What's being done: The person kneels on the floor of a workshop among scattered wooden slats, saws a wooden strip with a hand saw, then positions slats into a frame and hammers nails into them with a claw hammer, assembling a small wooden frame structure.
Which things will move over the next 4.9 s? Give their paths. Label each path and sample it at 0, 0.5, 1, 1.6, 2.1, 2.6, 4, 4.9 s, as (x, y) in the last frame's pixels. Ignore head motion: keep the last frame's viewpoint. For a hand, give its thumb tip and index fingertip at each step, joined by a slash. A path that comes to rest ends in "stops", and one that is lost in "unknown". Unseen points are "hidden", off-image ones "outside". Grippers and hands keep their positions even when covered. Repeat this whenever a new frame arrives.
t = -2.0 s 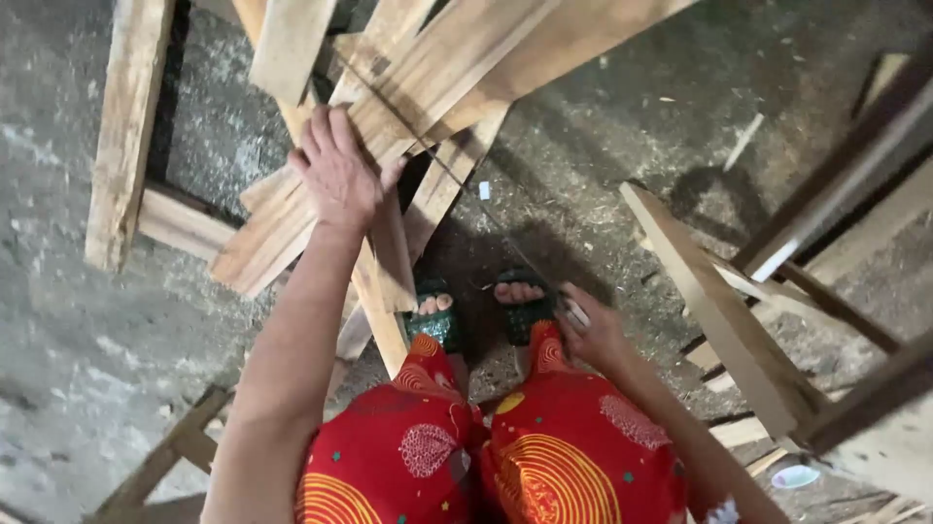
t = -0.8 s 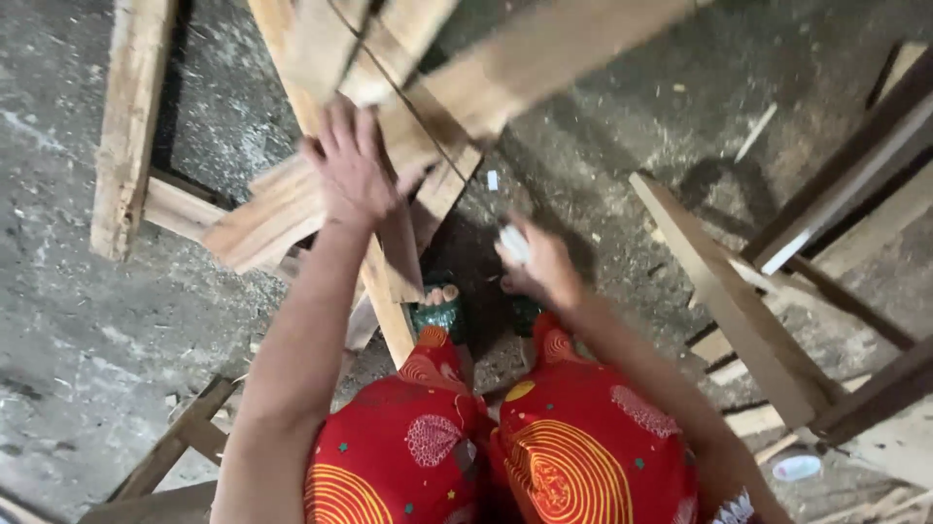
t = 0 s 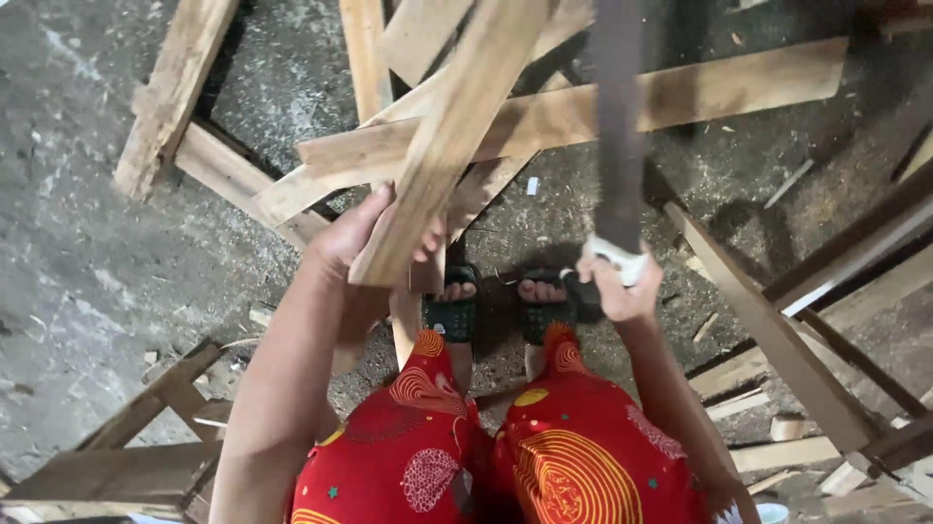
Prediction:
hand saw with white and black handle: (618, 131) (600, 115) (522, 124) (512, 144) (541, 131) (594, 137) (491, 128) (477, 126)
long wooden plank with a saw cut: (459, 116) (482, 73) (487, 61) (479, 65) (492, 92) (512, 108) (472, 75) (428, 68)
pale wide wooden board: (423, 32) (423, 32) (423, 32) (423, 32) (423, 32) (356, 3) hidden hidden
left hand: (390, 180)/(439, 207) (480, 131)/(422, 71) (478, 105)/(413, 33) (476, 107)/(408, 49) (478, 133)/(425, 66) (356, 34)/outside (465, 119)/(418, 55) (440, 96)/(379, 43)
right hand: (590, 255)/(596, 241) (597, 264)/(615, 231) (561, 256)/(577, 228) (552, 265)/(560, 238) (568, 272)/(576, 248) (595, 283)/(608, 255) (529, 233)/(542, 202) (540, 232)/(546, 202)

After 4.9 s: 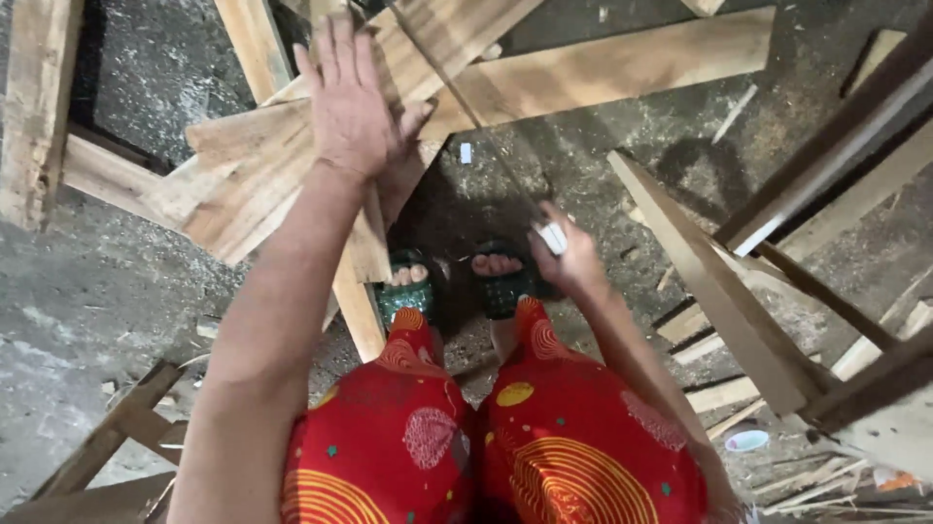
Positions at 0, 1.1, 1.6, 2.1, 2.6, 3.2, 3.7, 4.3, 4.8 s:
hand saw with white and black handle: (474, 119) (482, 144) (466, 108) (471, 115) (506, 152) (495, 134) (475, 103) (516, 167) (520, 136)
long wooden plank with a saw cut: (423, 61) (430, 40) (433, 45) (452, 42) (453, 28) (458, 40) (464, 36) (448, 26) (460, 16)
left hand: (436, 97)/(365, 27) (430, 91)/(362, 26) (432, 90)/(371, 41) (434, 97)/(372, 31) (434, 86)/(375, 20) (440, 92)/(382, 32) (444, 89)/(387, 23) (438, 78)/(377, 13) (424, 49)/outside
right hand: (538, 238)/(546, 204) (555, 265)/(559, 236) (520, 214)/(525, 179) (521, 225)/(532, 187) (570, 295)/(576, 263) (546, 249)/(560, 218) (516, 206)/(526, 166) (572, 292)/(583, 261) (575, 278)/(580, 259)

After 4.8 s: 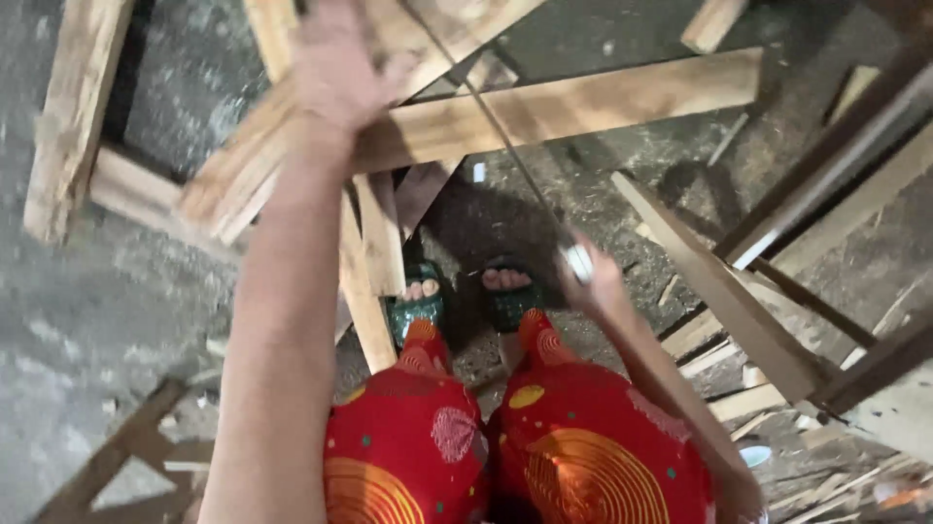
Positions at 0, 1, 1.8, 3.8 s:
hand saw with white and black handle: (499, 134) (419, 131) (416, 126) outside
long wooden plank with a saw cut: (430, 22) (395, 53) (364, 46) hidden
left hand: (399, 55)/(341, 3) (391, 92)/(322, 52) (300, 51)/(278, 46) outside
right hand: (565, 268)/(568, 249) (503, 229)/(506, 188) (506, 218)/(508, 206) outside

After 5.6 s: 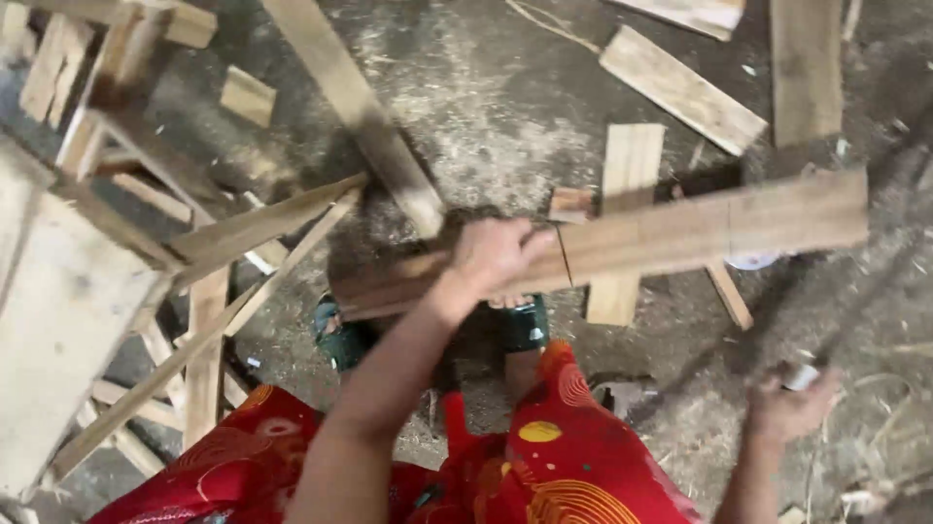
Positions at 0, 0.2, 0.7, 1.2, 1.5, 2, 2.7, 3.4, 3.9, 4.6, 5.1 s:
hand saw with white and black handle: (867, 298) (857, 274) (870, 288) (870, 288) (870, 288) (870, 288) (870, 288) (894, 333) (549, 301) (507, 241) (498, 238)
long wooden plank with a saw cut: (598, 247) (587, 244) (581, 228) (600, 278) (587, 258) (567, 211) (562, 175) (546, 176) (529, 184) (518, 185) (510, 188)
long thick wooden beam: (354, 105) (354, 105) (354, 105) (398, 68) (396, 133) stops
short pale wooden slat: (682, 90) (682, 90) (682, 90) (682, 90) (682, 90) (517, 169) (529, 155) stops
left hand: (549, 235)/(518, 243) (524, 243)/(500, 256) (510, 229)/(489, 246) (531, 263)/(502, 268) (499, 252)/(490, 257) (486, 219)/(460, 236) (503, 226)/(491, 160) (502, 196)/(477, 156) (467, 188)/(467, 174) (471, 178)/(459, 179) (468, 163)/(456, 167)
right hand: (780, 370)/(830, 360) (812, 308)/(872, 301) (424, 196)/(431, 154) (442, 127)/(447, 65) (636, 88)/(670, 35) (583, 186)/(570, 172) (761, 357)/(803, 335) (773, 420)/(812, 414) (580, 409)/(595, 396) (543, 325)/(550, 311) (532, 333)/(543, 315)

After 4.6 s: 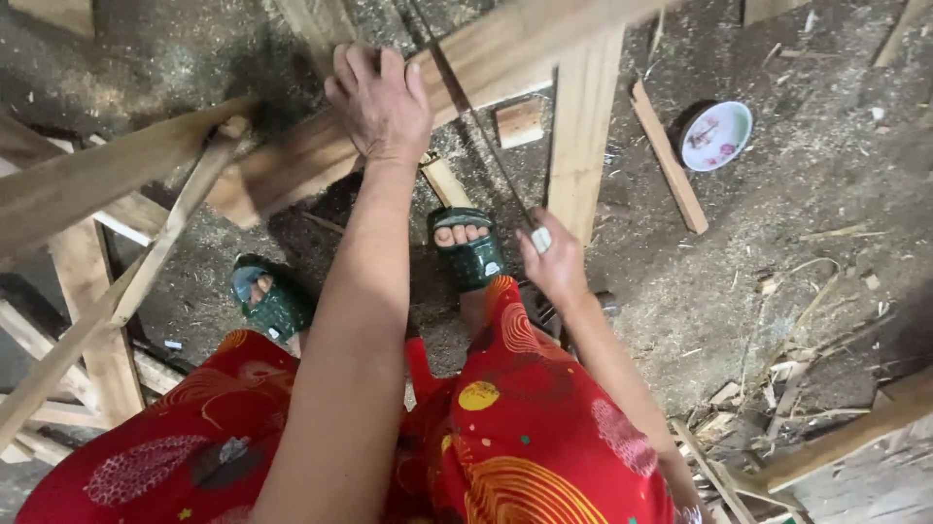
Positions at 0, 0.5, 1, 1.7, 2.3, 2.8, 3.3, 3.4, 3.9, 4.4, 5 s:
hand saw with white and black handle: (481, 131) (470, 129) (487, 125) (487, 113) (484, 127) (487, 120) (480, 118) (474, 107) (468, 91) (483, 99) (489, 181)
long wooden plank with a saw cut: (474, 65) (463, 71) (435, 11) (444, 25) (435, 10) outside (428, 4) (430, 8) (443, 0) outside (447, 2)
left hand: (415, 65)/(401, 68) (407, 45)/(393, 56) outside/(369, 26) outside/(382, 38) outside/(364, 13) (404, 47)/outside (385, 32)/outside (387, 33)/outside (389, 23)/(373, 5) (385, 21)/outside (384, 23)/outside
right hand: (526, 227)/(530, 210) (516, 238)/(524, 216) (547, 255)/(552, 230) (548, 270)/(552, 245) (524, 273)/(535, 247) (553, 265)/(558, 239) (565, 258)/(561, 240) (551, 247)/(553, 226) (520, 230)/(529, 203) (529, 242)/(537, 214) (535, 333)/(547, 301)

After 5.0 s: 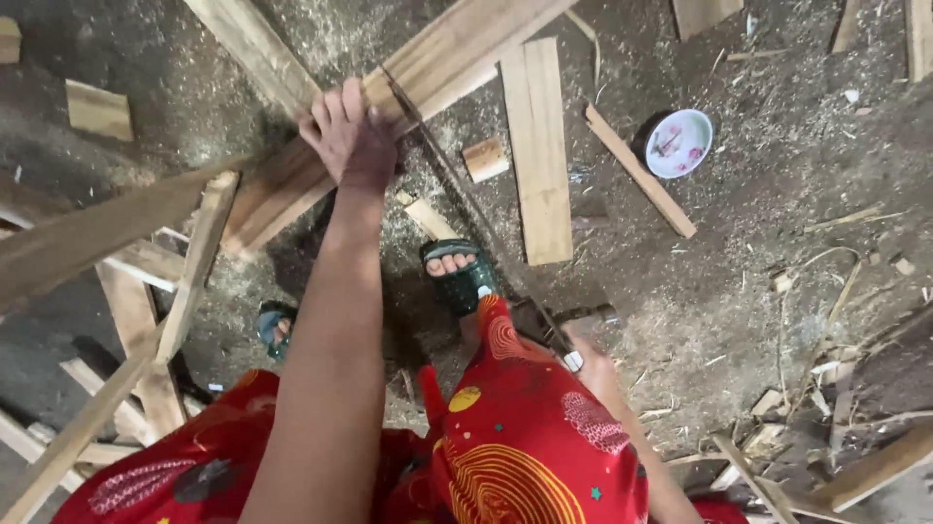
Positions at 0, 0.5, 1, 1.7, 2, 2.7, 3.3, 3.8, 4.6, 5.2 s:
hand saw with white and black handle: (478, 218) (501, 227) (477, 201) (423, 132) (463, 178) (445, 153) (444, 162) (434, 142) (459, 180) (449, 167)
long wooden plank with a saw cut: (423, 77) (445, 83) (407, 68) (402, 63) (409, 62) (409, 64) (414, 75) (407, 62) (436, 99) (418, 91)
left hand: (374, 106)/(360, 86) (415, 163)/(369, 85) (359, 89)/(346, 86) (348, 84)/(351, 91) (353, 86)/(353, 94) (350, 86)/(354, 86) (358, 86)/(359, 90) (352, 90)/(354, 90) (384, 104)/(367, 114) (346, 83)/(359, 115)
right hand: (564, 356)/(571, 322) (590, 353)/(587, 333) (575, 335)/(575, 302) (504, 242)/(508, 211) (542, 309)/(549, 278) (526, 285)/(530, 251) (518, 287)/(526, 260) (515, 283)/(519, 250) (524, 302)/(533, 275) (542, 293)/(543, 259)

